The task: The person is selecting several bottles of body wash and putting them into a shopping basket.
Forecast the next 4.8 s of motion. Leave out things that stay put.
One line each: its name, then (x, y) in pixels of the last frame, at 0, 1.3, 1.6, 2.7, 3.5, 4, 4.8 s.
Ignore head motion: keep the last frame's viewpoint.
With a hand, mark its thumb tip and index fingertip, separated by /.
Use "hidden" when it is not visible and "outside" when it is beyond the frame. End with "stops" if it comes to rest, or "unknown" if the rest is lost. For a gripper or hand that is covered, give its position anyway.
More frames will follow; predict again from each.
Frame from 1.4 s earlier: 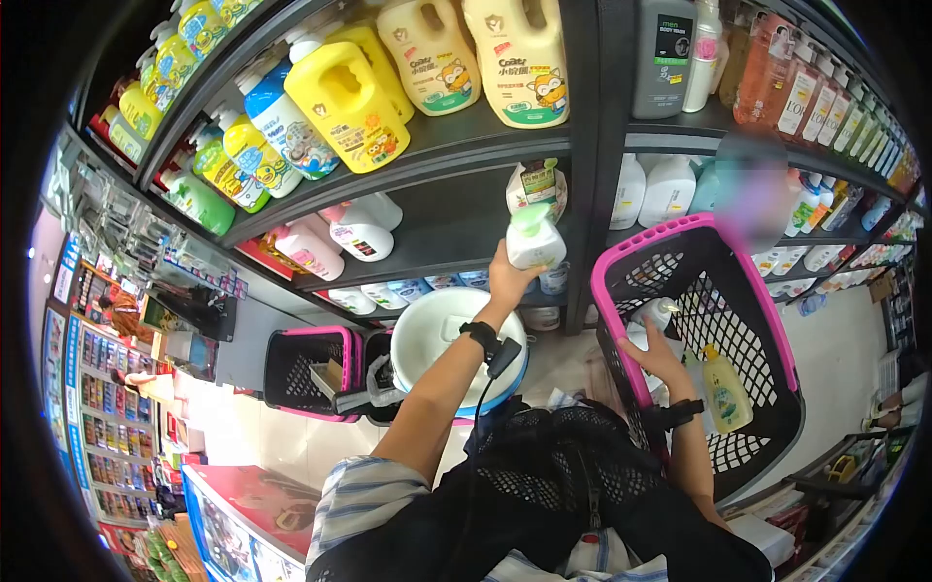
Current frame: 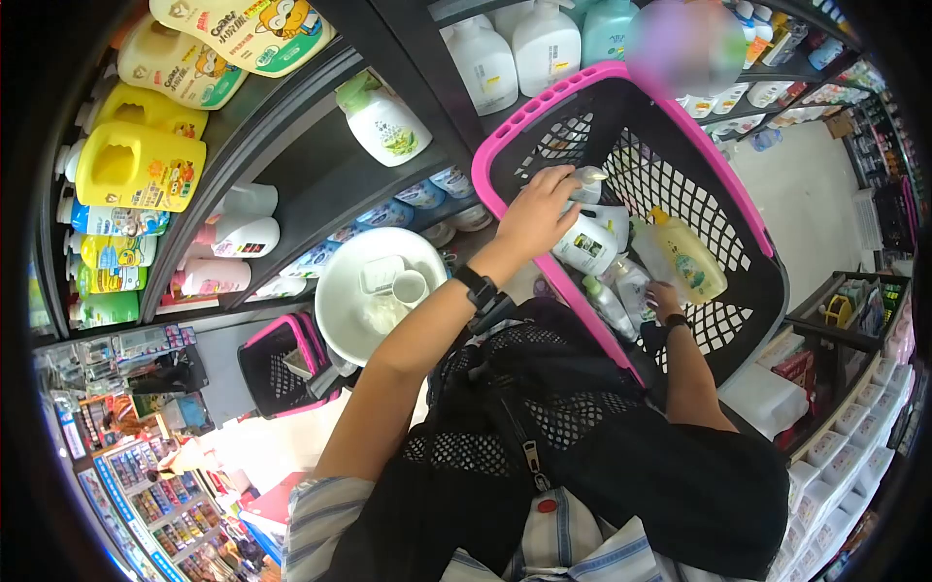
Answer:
round white bottle with lime-green pump: (584, 244) (576, 222) (602, 212) (371, 149) (385, 116) stops
pale yellow pump bottle: (689, 258) (689, 258) (689, 258) (689, 258) (689, 258) (675, 248) (637, 262)
left hand: (578, 206)/(578, 190) (550, 214)/(551, 212) (552, 215)/(557, 202) (408, 169)/(348, 159) (468, 171)/(463, 150) (572, 233)/(569, 221) (565, 227)/(570, 222)
right hand: (647, 283)/(645, 279) (576, 248)/(599, 212) (602, 235)/(633, 195) (522, 279)/(517, 213) (630, 260)/(647, 231) (677, 276)/(713, 247) (634, 279)/(643, 273)

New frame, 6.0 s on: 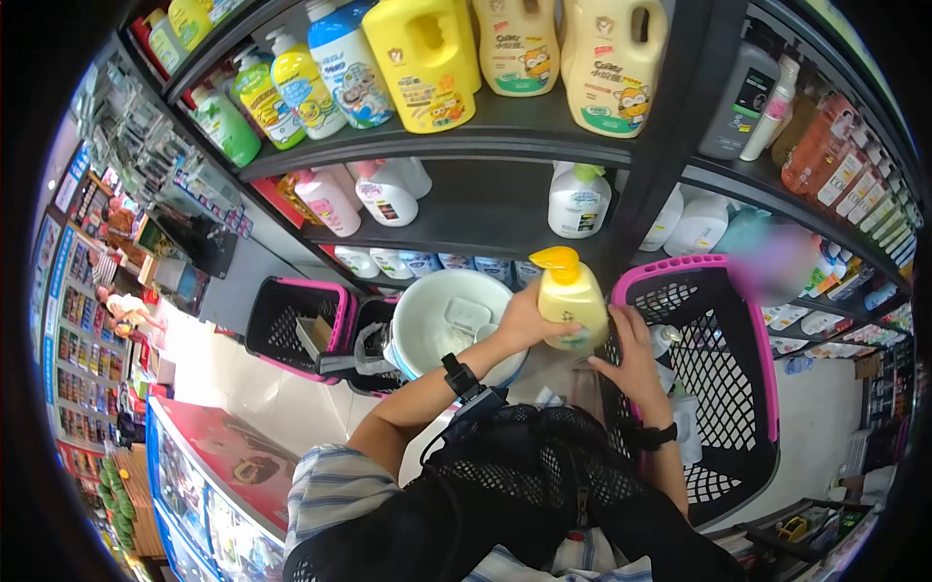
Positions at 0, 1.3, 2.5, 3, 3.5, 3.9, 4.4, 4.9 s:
pale yellow pump bottle: (571, 301) (525, 181) stops
white bottle with cream pump: (661, 440) (661, 440) (702, 387) (547, 288) (455, 206) (511, 217) (522, 204) (528, 209)
left hand: (578, 328)/(563, 280) (674, 362)/(680, 354) (663, 372)/(671, 340) (558, 327)/(534, 282) (474, 228)/(444, 216) (520, 243)/(500, 218) (528, 231)/(494, 211) (673, 354)/(674, 347)
right hand: (599, 358)/(618, 308) (662, 450)/(675, 447) (700, 394)/(715, 374) (581, 328)/(603, 273) (623, 384)/(644, 349) (624, 382)/(635, 358) (670, 396)/(664, 390) (679, 431)/(698, 424)

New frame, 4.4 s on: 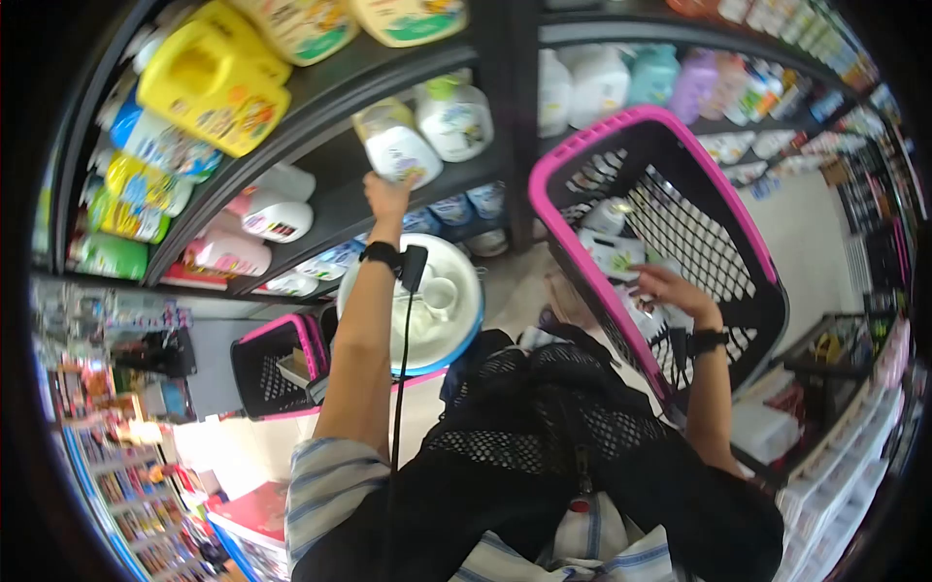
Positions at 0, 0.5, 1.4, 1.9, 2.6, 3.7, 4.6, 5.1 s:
white bottle with cream pump: (607, 217) (607, 217) (598, 224) (619, 205) (401, 187) (386, 135) (397, 148) (397, 148)
white green-pump bottle with leaf label: (637, 323) (637, 323) hidden hidden hidden hidden (618, 324) (658, 253)
left hand: (418, 174)/(377, 173) (623, 234)/(622, 225) (611, 245)/(604, 244) (626, 233)/(600, 178) (426, 186)/(366, 182) (417, 154)/(363, 146) (622, 272)/(617, 268) (640, 271)/(641, 232)
right hand: (641, 279)/(633, 272) (671, 299)/(688, 284) (606, 221)/(603, 200) (629, 192)/(632, 176) (619, 264)/(614, 250) (685, 321)/(691, 306) (607, 335)/(620, 315) (672, 254)/(674, 234)

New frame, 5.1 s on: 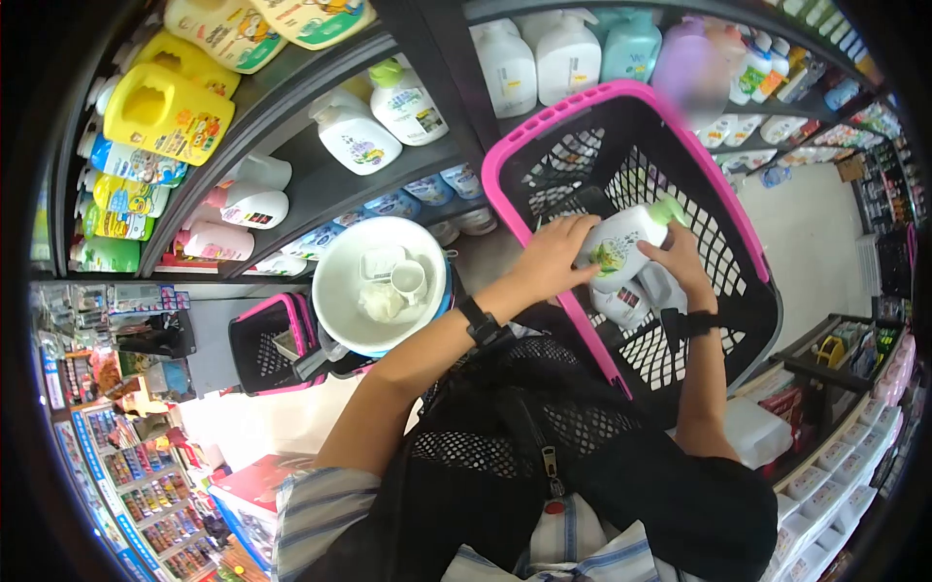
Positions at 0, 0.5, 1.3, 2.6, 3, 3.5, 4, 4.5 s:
white green-pump bottle with leaf label: (622, 244) (461, 165) (352, 125) (356, 135) stops
large white handled jug with green pump: (663, 288) hidden hidden (645, 284) (636, 211) (350, 243) (311, 231) (276, 194)
left hand: (596, 265)/(597, 221) (503, 200)/(413, 156) (390, 143)/(330, 145) (534, 196)/(540, 184) (528, 213)/(512, 164) (387, 266)/(318, 230) (327, 239)/(288, 221) (291, 195)/(250, 196)
right hand: (639, 245)/(646, 223) (521, 205)/(512, 161) (619, 245)/(622, 232) (648, 280)/(650, 293) (665, 254)/(655, 233) (370, 273)/(357, 248) (361, 262)/(342, 230) (592, 246)/(588, 245)

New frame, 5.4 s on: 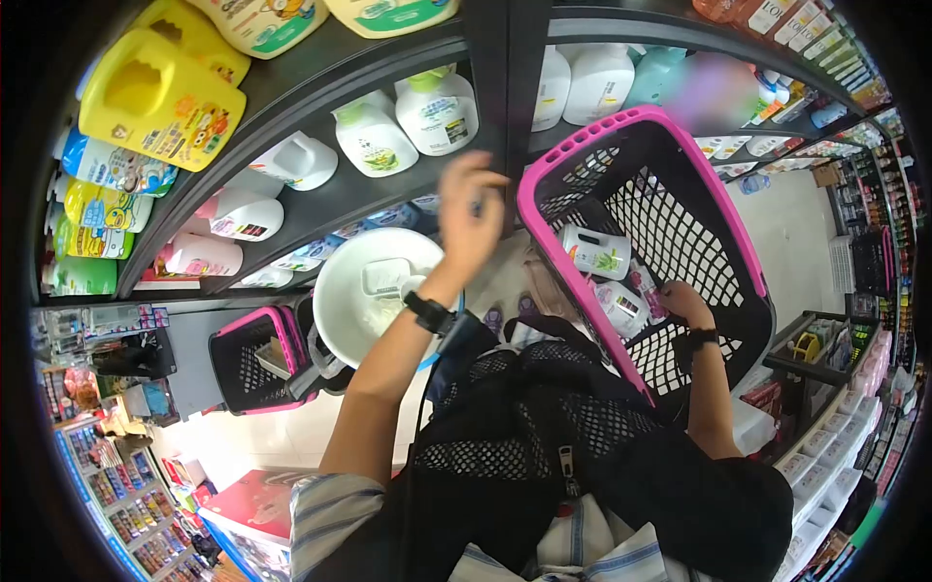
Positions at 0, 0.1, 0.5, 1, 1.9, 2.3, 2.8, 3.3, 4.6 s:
large white handled jug with green pump: (596, 252) (596, 252) (600, 244) (599, 242) (609, 232) (360, 233) (286, 203) (281, 195) (278, 181)
left hand: (493, 194)/(498, 177) (571, 220)/(580, 214) (583, 230)/(581, 226) (583, 223)/(581, 218) (630, 311)/(571, 164) (389, 245)/(328, 214) (287, 205)/(248, 209) (304, 206)/(248, 222) (330, 192)/(324, 179)
right hand: (656, 296)/(659, 293) (648, 285)/(652, 282) (584, 271)/(586, 244) (577, 267)/(579, 238) (611, 259)/(658, 204) (456, 273)/(435, 236) (551, 274)/(542, 265) (553, 275)/(544, 262) (680, 307)/(685, 302)

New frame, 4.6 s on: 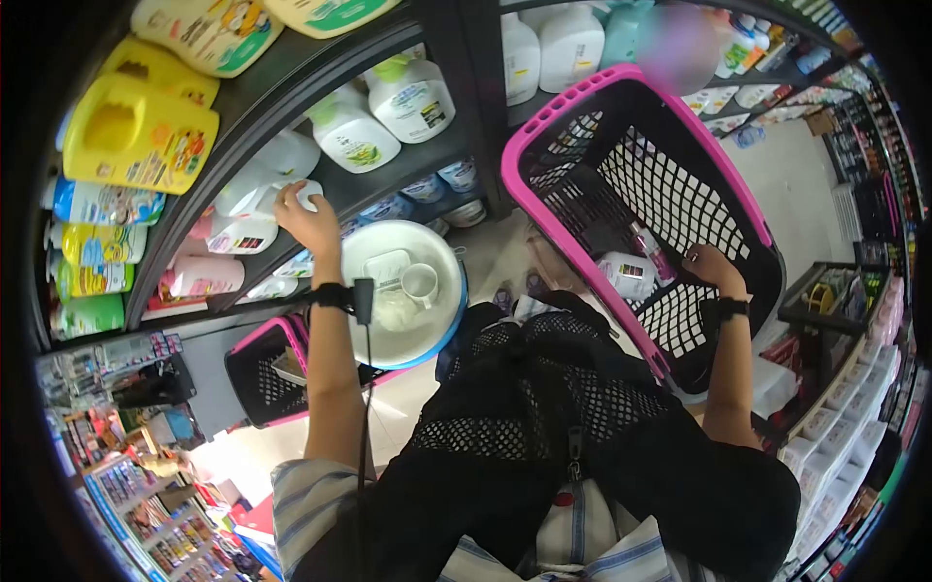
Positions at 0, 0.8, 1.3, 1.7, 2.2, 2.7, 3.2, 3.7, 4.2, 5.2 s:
white bottle with pink pump: (628, 275) (607, 273) (613, 263) (620, 250) (638, 218) (368, 212) (299, 205) (300, 187) (307, 181) (315, 162)
left hand: (316, 193)/(309, 181) (592, 186)/(583, 182) (588, 189)/(579, 183) (589, 178)/(579, 176) (387, 196)/(370, 188) (441, 245)/(341, 238) (341, 209)/(280, 231) (336, 194)/(286, 220) (352, 183)/(292, 209) (367, 170)/(349, 183)
right hand: (684, 264)/(689, 259) (613, 284)/(601, 253) (614, 303)/(598, 269) (608, 280)/(615, 264) (665, 225)/(686, 168) (370, 241)/(352, 186) (297, 231)/(280, 196) (312, 214)/(284, 166) (336, 193)/(308, 155) (551, 191)/(538, 181)

